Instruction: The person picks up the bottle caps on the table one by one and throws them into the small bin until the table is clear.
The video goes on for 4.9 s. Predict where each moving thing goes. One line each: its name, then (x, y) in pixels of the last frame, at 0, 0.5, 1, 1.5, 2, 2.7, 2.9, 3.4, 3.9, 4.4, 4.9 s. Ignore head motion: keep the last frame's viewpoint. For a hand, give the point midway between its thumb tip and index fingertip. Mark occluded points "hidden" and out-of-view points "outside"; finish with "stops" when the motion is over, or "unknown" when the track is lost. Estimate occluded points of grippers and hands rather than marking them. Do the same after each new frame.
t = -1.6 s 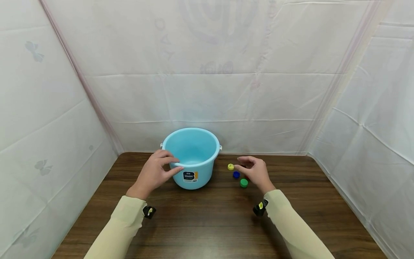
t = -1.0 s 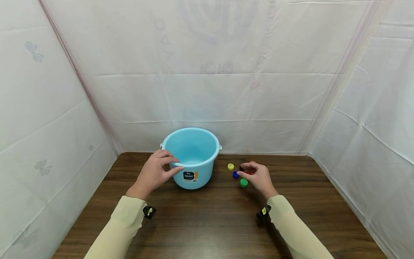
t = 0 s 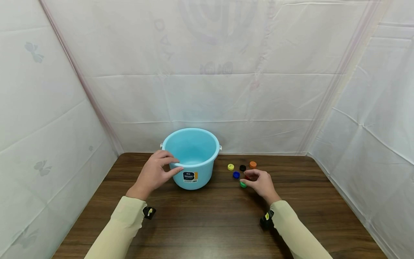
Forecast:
green bottle cap: (243, 185) (243, 185) (244, 183) (244, 183) (244, 183) (244, 183) (244, 182) (244, 180) (245, 178) (244, 176) (244, 173)

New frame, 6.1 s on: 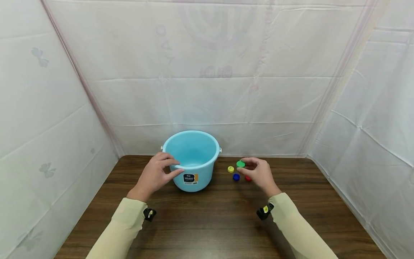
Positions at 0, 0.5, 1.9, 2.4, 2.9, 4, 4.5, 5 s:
green bottle cap: (241, 164) (238, 161) (225, 150) (221, 149) (217, 147) (208, 147) stops
right hand: (234, 166) (232, 162) (219, 152) (214, 150) (210, 148) (201, 147) stops

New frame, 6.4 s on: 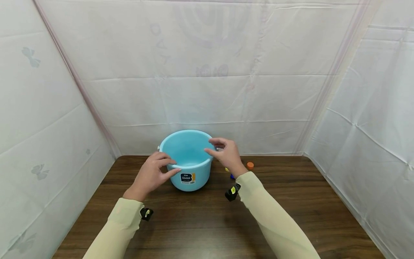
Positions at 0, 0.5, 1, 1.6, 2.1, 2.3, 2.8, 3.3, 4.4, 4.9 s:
right hand: (202, 146) (207, 147) (215, 150) (226, 154) (232, 160) (234, 163) (237, 167) (240, 170) (240, 174) (241, 175)

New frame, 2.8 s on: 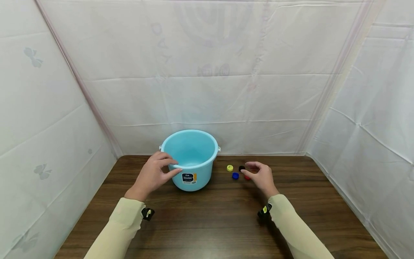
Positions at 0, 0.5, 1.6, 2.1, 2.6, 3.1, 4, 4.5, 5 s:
right hand: (239, 168) (242, 171) (242, 175) (243, 175) (243, 176) (242, 177) (243, 175) stops

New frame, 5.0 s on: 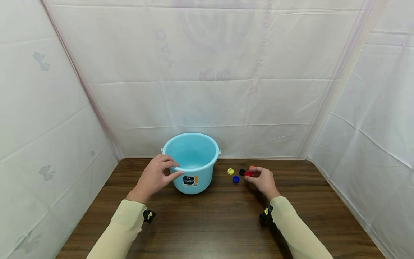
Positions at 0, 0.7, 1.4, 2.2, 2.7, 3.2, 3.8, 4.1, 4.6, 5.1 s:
red bottle cap: (249, 174) (246, 172) (242, 167) (236, 164) (234, 163) (230, 160) (223, 155) (220, 154) (215, 153) (211, 152)
right hand: (243, 175) (240, 173) (236, 169) (230, 166) (227, 164) (223, 162) (216, 157) (212, 156) (207, 155) (203, 153)

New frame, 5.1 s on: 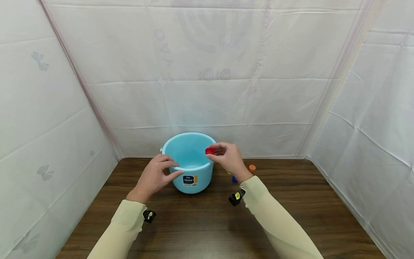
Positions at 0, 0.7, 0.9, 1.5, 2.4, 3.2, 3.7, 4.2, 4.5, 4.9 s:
right hand: (203, 152) (199, 149) (199, 149) (198, 149) (197, 149) (208, 149) (217, 152) (226, 155) (231, 156) (237, 158)

